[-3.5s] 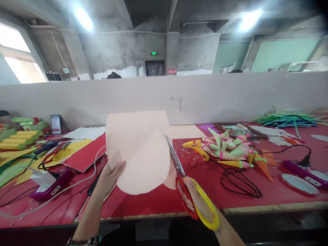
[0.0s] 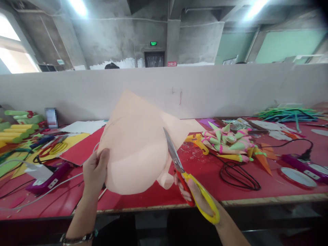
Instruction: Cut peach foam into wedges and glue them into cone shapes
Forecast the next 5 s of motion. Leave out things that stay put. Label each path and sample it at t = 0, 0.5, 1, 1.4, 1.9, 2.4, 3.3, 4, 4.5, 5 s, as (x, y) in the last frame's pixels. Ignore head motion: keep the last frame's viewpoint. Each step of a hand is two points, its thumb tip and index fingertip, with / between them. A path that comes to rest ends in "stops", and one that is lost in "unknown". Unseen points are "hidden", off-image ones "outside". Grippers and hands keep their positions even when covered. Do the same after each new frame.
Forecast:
peach foam sheet (round piece): (136, 147) (133, 150) (148, 148) (159, 147) (148, 136) (146, 132) (141, 131) (139, 133) (141, 134) (136, 133)
scissors with red and yellow handles: hidden hidden (185, 172) (189, 171) (189, 170) (191, 169) (191, 169) (190, 168) (192, 169) (188, 170)

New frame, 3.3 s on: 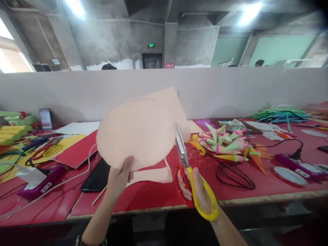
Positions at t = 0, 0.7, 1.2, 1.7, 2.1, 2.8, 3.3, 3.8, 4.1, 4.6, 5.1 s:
peach foam sheet (round piece): (138, 133) (136, 135) (138, 135) (133, 134) (132, 135) (132, 135) (144, 141) (136, 135) (131, 131) (138, 133) (132, 131)
scissors with red and yellow handles: (188, 170) (187, 169) (188, 170) (185, 171) (184, 171) (185, 172) (183, 173) (182, 172) (181, 172) (188, 170) (188, 171)
left hand: (132, 158)/(131, 177) (131, 160)/(127, 172) (131, 161)/(125, 175) (116, 155)/(116, 169) (114, 154)/(116, 165) (114, 154)/(116, 168) (125, 152)/(141, 151) (135, 157)/(136, 157) (128, 156)/(134, 164) (137, 160)/(143, 174) (131, 158)/(136, 172)
right hand: (192, 167)/(182, 182) (191, 169)/(176, 176) (192, 167)/(182, 181) (187, 169)/(181, 184) (186, 174)/(178, 182) (189, 168)/(181, 185) (184, 168)/(179, 185) (183, 171)/(177, 186) (186, 173)/(173, 182) (191, 170)/(179, 179) (193, 168)/(182, 183)

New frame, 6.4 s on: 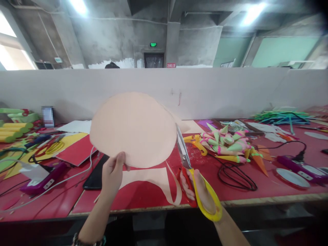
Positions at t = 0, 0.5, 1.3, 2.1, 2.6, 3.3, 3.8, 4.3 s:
peach foam sheet (round piece): (134, 130) (135, 131) (137, 134) (140, 138) (145, 138) (118, 127) (115, 126) (131, 130)
scissors with red and yellow handles: (190, 172) (188, 170) (187, 172) (186, 173) (184, 174) (183, 174) (183, 174) (189, 171)
left hand: (123, 154)/(125, 168) (120, 154)/(122, 163) (118, 150)/(122, 152) (127, 154)/(128, 149) (150, 159)/(148, 161) (126, 155)/(132, 161) (127, 157)/(131, 165) (136, 160)/(143, 175)
right hand: (191, 169)/(185, 183) (191, 172)/(181, 179) (189, 169)/(182, 184) (187, 170)/(181, 184) (183, 173)/(178, 185) unknown

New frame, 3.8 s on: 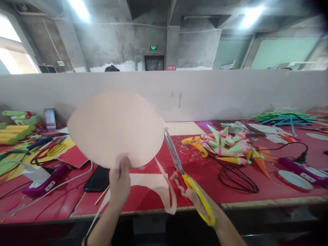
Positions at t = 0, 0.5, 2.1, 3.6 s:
peach foam sheet (round piece): (116, 128) (131, 132) (137, 133) (146, 138)
scissors with red and yellow handles: (183, 176) (189, 172) (188, 172) (190, 170)
left hand: (127, 158)/(131, 167) (137, 162)/(144, 177) (130, 158)/(132, 174) (135, 160)/(133, 178)
right hand: (183, 188)/(173, 177) (193, 177)/(179, 173) (190, 173)/(179, 179) (194, 167)/(184, 181)

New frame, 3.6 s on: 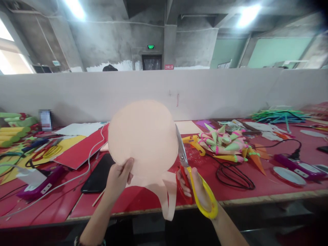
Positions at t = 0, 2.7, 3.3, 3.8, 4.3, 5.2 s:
peach foam sheet (round piece): (143, 138) (146, 147) (136, 142) (146, 150) stops
peach foam offcut: (159, 186) (159, 186) (159, 186) (159, 186) (147, 183) (145, 190)
left hand: (132, 161)/(131, 178) (135, 160)/(129, 175) (129, 154)/(129, 162) (145, 155)/(147, 160) (124, 193)/(123, 173) (145, 169)/(147, 164)
right hand: (191, 166)/(182, 180) (184, 165)/(176, 170) (185, 168)/(183, 168) (193, 173)/(197, 171) (161, 216)/(156, 174) (148, 186)/(142, 180)

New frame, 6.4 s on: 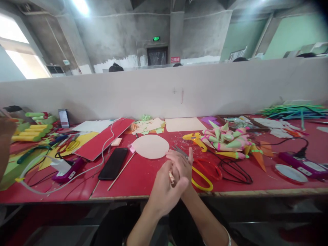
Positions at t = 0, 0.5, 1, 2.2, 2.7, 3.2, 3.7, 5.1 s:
peach foam sheet (round piece): (151, 146) (151, 146) (151, 146) (164, 189) (160, 173) stops
peach foam offcut: (172, 178) (158, 153) hidden hidden hidden hidden hidden hidden
left hand: (182, 175)/(181, 173) (159, 143)/(159, 157) unknown
right hand: (171, 165)/(164, 157) (172, 161)/(173, 147) (170, 167)/(165, 159) (183, 192)/(175, 189) (177, 170)/(181, 175) (177, 166)/(181, 169) (177, 165)/(180, 168) (179, 185)/(166, 182)

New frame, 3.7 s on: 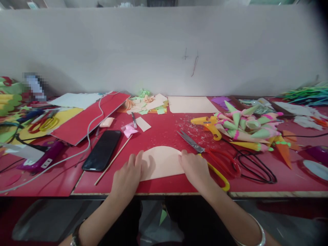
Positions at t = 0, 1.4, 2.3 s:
peach foam sheet (round piece): (161, 163) (162, 164) (160, 171)
left hand: (138, 165)/(142, 156) (109, 188)/(136, 184) (110, 202)/(135, 183)
right hand: (182, 155)/(185, 157) (185, 181)/(168, 176) (167, 197)/(161, 173)

